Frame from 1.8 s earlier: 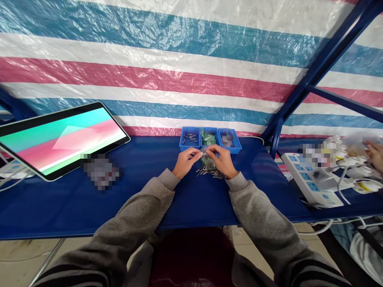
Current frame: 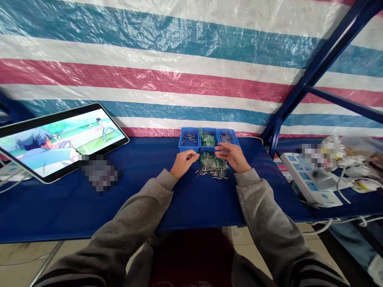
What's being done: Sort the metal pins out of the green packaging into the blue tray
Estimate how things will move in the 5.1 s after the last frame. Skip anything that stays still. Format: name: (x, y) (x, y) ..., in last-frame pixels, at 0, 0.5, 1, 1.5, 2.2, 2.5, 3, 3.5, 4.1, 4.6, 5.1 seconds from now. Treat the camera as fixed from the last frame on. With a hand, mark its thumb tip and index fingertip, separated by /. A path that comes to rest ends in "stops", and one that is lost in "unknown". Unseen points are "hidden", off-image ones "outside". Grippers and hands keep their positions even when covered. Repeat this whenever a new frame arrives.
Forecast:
small clear plastic bag: hidden (210, 162) (207, 157) (204, 156) (201, 154) (202, 153) (203, 154) (202, 155) (203, 155) (202, 155) (201, 153)
left hand: (201, 154)/(197, 161) (208, 176)/(200, 171) (206, 172)/(199, 169) (203, 158)/(202, 156) (200, 153)/(196, 154) (200, 152)/(197, 150) (203, 157)/(202, 159) (202, 156)/(200, 161) (203, 158)/(202, 161) (202, 155)/(200, 156) (198, 150)/(196, 150)
right hand: (221, 142)/(220, 144) (209, 168)/(210, 160) (207, 158)/(210, 157) (202, 161)/(204, 156) (203, 156)/(204, 156) (205, 155)/(202, 151) (206, 152)/(202, 154) stops

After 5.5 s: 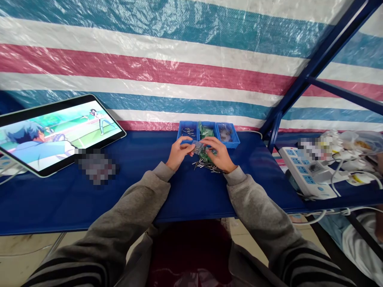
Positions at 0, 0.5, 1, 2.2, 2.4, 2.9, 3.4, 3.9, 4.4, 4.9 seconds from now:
left hand: (197, 146)/(193, 141) (199, 147)/(198, 151) (197, 161)/(195, 160) (195, 147)/(196, 151) (198, 148)/(197, 149) (196, 146)/(194, 155) (196, 147)/(196, 151) (195, 145)/(193, 153) (196, 147)/(195, 155) (199, 148)/(198, 148)
right hand: (204, 149)/(198, 144) (200, 152)/(201, 154) (220, 137)/(221, 134) (203, 147)/(203, 150) (203, 146)/(204, 153) (202, 148)/(202, 152) (202, 147)/(203, 154) (201, 149)/(202, 151) (200, 150)/(201, 151) (201, 148)/(202, 155)

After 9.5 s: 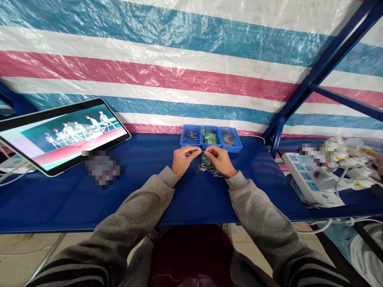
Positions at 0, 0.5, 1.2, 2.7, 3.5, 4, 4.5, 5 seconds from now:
metal pin: hidden hidden hidden hidden (197, 163) (202, 157) (203, 151) (202, 150)
left hand: (201, 151)/(200, 151) (201, 152)/(203, 152) (203, 152)/(201, 151) (205, 164)/(199, 160) (192, 163)/(192, 165) (201, 159)/(202, 161) (202, 152)/(202, 151) (200, 150)/(200, 154)

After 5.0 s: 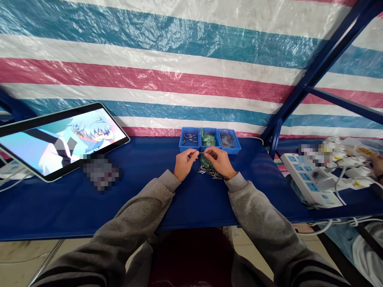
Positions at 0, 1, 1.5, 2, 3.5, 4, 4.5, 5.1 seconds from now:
left hand: (199, 152)/(199, 156) (200, 153)/(203, 152) (200, 153)/(200, 150) (201, 152)/(199, 156) (198, 150)/(197, 157) (202, 160)/(197, 162) (197, 174)/(195, 171) (194, 168)/(194, 169)

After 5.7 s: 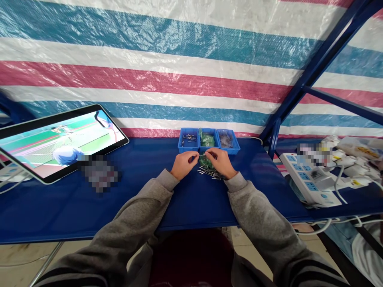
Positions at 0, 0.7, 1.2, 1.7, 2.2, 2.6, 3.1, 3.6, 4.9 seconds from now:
left hand: (198, 157)/(199, 157) (198, 153)/(199, 156) (198, 153)/(198, 158) (200, 152)/(201, 153) (201, 155)/(202, 154) (200, 154)/(200, 153) (200, 146)/(199, 144) (200, 150)/(201, 149) (198, 150)/(196, 155)

